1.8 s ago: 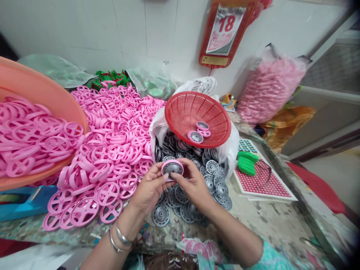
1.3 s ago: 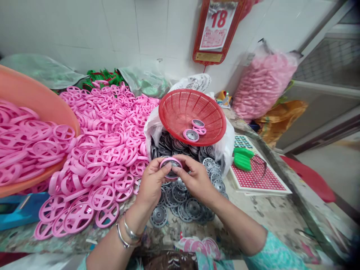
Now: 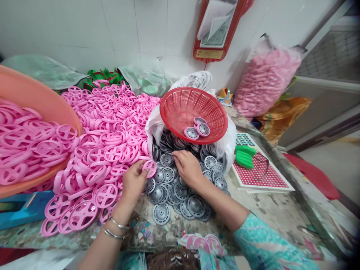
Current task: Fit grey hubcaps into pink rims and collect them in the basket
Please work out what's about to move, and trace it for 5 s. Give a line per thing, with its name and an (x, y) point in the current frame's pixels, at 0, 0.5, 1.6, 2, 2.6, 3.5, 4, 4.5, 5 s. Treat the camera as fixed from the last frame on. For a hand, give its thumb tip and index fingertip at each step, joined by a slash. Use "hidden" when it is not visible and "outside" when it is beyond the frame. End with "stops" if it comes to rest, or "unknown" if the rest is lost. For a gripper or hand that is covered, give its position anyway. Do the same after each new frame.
pink rim: (149, 168) (159, 167) (165, 184) (168, 180) (183, 124) stops
grey hubcap: (175, 157) (174, 157) (165, 184) (168, 181) (183, 124) stops
pink rim: hidden hidden (142, 167) (142, 167) (143, 167) (149, 167) (155, 181) (164, 178) (192, 130)
grey hubcap: hidden hidden hidden hidden hidden (173, 159) (156, 178) (163, 179) (192, 131)
left hand: (149, 168)/(148, 159) (158, 167)/(156, 159) (159, 165)/(168, 166) (167, 174)/(169, 174) (144, 169)/(147, 163) (149, 169)/(143, 161) (150, 163)/(159, 163) (159, 169)/(165, 167) (147, 170)/(148, 166)
right hand: (174, 158)/(171, 155) (177, 156)/(177, 153) (167, 180)/(164, 175) (171, 175)/(167, 171) (185, 144)/(180, 137) (172, 158)/(169, 156) (159, 175)/(157, 173) (163, 177)/(163, 171) (195, 131)/(196, 124)

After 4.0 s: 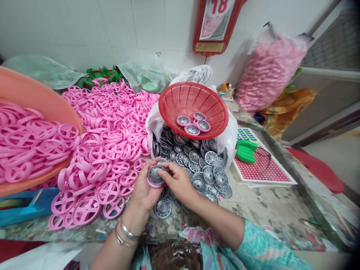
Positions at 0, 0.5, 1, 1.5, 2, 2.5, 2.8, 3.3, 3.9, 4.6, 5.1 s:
pink rim: (156, 177) (164, 173) (192, 126) (188, 125) (188, 125) (188, 125) (188, 125) hidden hidden hidden hidden
grey hubcap: (156, 174) (164, 175) (192, 127) (188, 123) (188, 123) (188, 123) (188, 123) hidden hidden hidden hidden
pink rim: hidden hidden hidden (143, 163) (147, 163) (160, 166) (162, 167) (189, 122) (191, 128) stops
grey hubcap: hidden hidden hidden (161, 164) (163, 165) (161, 166) (162, 169) (189, 121) (191, 128) stops
left hand: (150, 160)/(159, 159) (159, 164)/(165, 163) (148, 167)/(149, 163) (143, 169)/(145, 168) (143, 164)/(144, 165) (155, 164)/(155, 162) (160, 167)/(159, 165) (152, 167)/(151, 161) (154, 191)/(152, 178) (161, 175)/(156, 172) (155, 170)/(160, 166)
right hand: (159, 171)/(157, 169) (164, 173)/(163, 167) (194, 126)/(195, 119) (161, 172)/(158, 166) (165, 165)/(161, 163) (164, 165)/(163, 158) (163, 170)/(163, 162) (192, 129)/(195, 118) (171, 174)/(169, 163) (171, 169)/(170, 167) (174, 162)/(172, 163)

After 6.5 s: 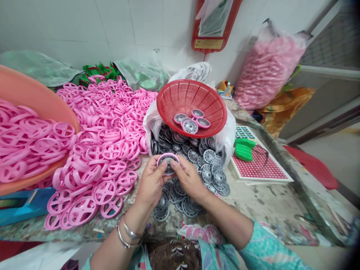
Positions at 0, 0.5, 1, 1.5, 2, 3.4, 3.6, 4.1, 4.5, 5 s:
pink rim: (168, 164) (166, 164) (169, 159) (185, 116) stops
grey hubcap: (168, 165) (166, 164) (169, 159) (185, 115) stops
pink rim: hidden hidden (127, 180) (128, 179) (141, 171) (166, 166) (166, 166) (201, 124) stops
grey hubcap: hidden hidden hidden (157, 168) (157, 168) (166, 167) (166, 168) (201, 123) stops
grey hubcap: hidden hidden hidden (149, 192) (149, 192) (149, 192) (149, 192) (149, 192) (148, 192) (164, 175)
left hand: (168, 161)/(166, 159) (171, 167)/(166, 159) (164, 173)/(157, 158) (129, 184)/(130, 179) (137, 179)/(141, 176) (168, 168)/(164, 160) (169, 169)/(165, 161) (144, 179)/(147, 172) (138, 186)/(147, 175) (144, 193)/(147, 195)
right hand: (171, 161)/(164, 159) (170, 161)/(164, 161) (173, 154)/(172, 153) (178, 154)/(175, 139) (160, 174)/(155, 171) (168, 164)/(167, 159) (167, 166)/(167, 161) (195, 135)/(199, 118) (150, 204)/(150, 191) (168, 174)/(165, 173)

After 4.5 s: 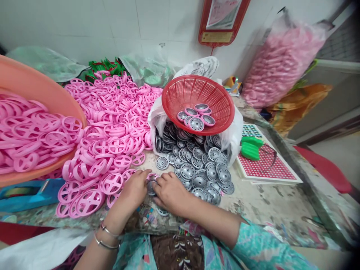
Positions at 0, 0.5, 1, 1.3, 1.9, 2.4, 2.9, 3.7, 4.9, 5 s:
pink rim: (152, 180) (153, 182) (166, 167) (170, 165) (197, 112) (199, 108) (199, 108) (199, 108) hidden hidden
grey hubcap: (152, 187) (168, 171) (167, 169) (170, 167) (197, 110) (199, 106) (199, 106) (199, 106) hidden hidden
pink rim: (131, 179) (131, 179) (131, 179) (131, 179) (131, 179) (132, 179) (153, 177) (168, 178) (201, 105) (201, 105)
grey hubcap: (163, 197) (163, 197) (163, 197) (163, 197) (163, 197) (161, 197) (168, 188) (168, 179) (201, 104) (201, 104)
left hand: (142, 180)/(151, 170) (148, 188)/(151, 189) (161, 170)/(160, 164) (167, 166)/(165, 160) (167, 178)/(167, 172) (135, 186)/(135, 188) (148, 185)/(152, 183) (166, 177)/(168, 171) (117, 196)/(107, 182) (97, 200)/(73, 190)
right hand: (154, 198)/(154, 185) (172, 169)/(169, 169) (173, 168)/(171, 161) (174, 166)/(173, 157) (206, 123)/(211, 110) (162, 204)/(158, 193) (168, 190)/(167, 189) (173, 177)/(173, 173) unknown

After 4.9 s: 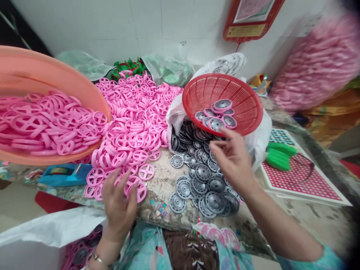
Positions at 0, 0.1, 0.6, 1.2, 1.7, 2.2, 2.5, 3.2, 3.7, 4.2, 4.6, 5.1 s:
bunch of pink rims: (117, 186) (117, 186) (122, 184) (143, 163) (161, 160) (168, 167) stops
pink rim: hidden hidden hidden hidden hidden (159, 196) (159, 196) (162, 196) (181, 196) (193, 187) (196, 178) (200, 170)
grey hubcap: hidden hidden hidden hidden hidden (192, 201) (193, 202) (189, 195) (191, 192) (197, 183) (197, 180) (199, 170)
left hand: (136, 186)/(129, 172) (118, 186)/(101, 175) (118, 180)/(105, 175) (150, 167)/(144, 155) (170, 175)/(168, 157) (161, 176)/(165, 168) (159, 179)/(160, 175) (156, 207)/(158, 207) (174, 208)/(181, 207) (188, 184)/(188, 177) (195, 178)/(192, 172) (192, 174)/(188, 165)

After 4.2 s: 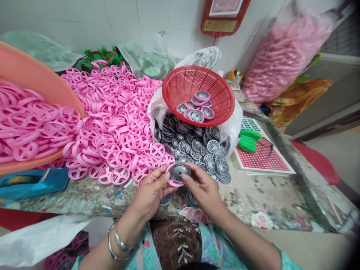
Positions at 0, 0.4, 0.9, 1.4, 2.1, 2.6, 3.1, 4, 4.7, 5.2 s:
pink rim: (176, 176) (178, 167) (182, 159) (198, 100) (198, 100) (198, 100) (198, 100) (198, 100) hidden hidden
grey hubcap: (180, 173) (179, 169) (182, 160) (198, 99) (198, 99) (198, 99) (198, 99) (198, 99) hidden hidden
pink rim: hidden hidden hidden (147, 183) (149, 179) (161, 167) (174, 154) (179, 161) (207, 113) (207, 113)
grey hubcap: hidden hidden hidden hidden (185, 179) (172, 169) (184, 159) (179, 163) (207, 112) (207, 112)
left hand: (171, 174)/(172, 167) (177, 167)/(174, 162) (174, 164)/(171, 157) (150, 179)/(155, 176) (148, 185)/(146, 180) (161, 173)/(159, 164) (170, 156)/(168, 149) (178, 163)/(175, 155) (159, 182)/(163, 178) (166, 188)/(164, 179)
right hand: (184, 176)/(182, 164) (185, 173)/(182, 156) (186, 151)/(186, 150) (181, 165)/(175, 163) (186, 171)/(184, 170) (176, 166)/(175, 170) (191, 152)/(189, 157) (182, 158)/(178, 154) (184, 167)/(178, 163) (186, 178)/(180, 172)

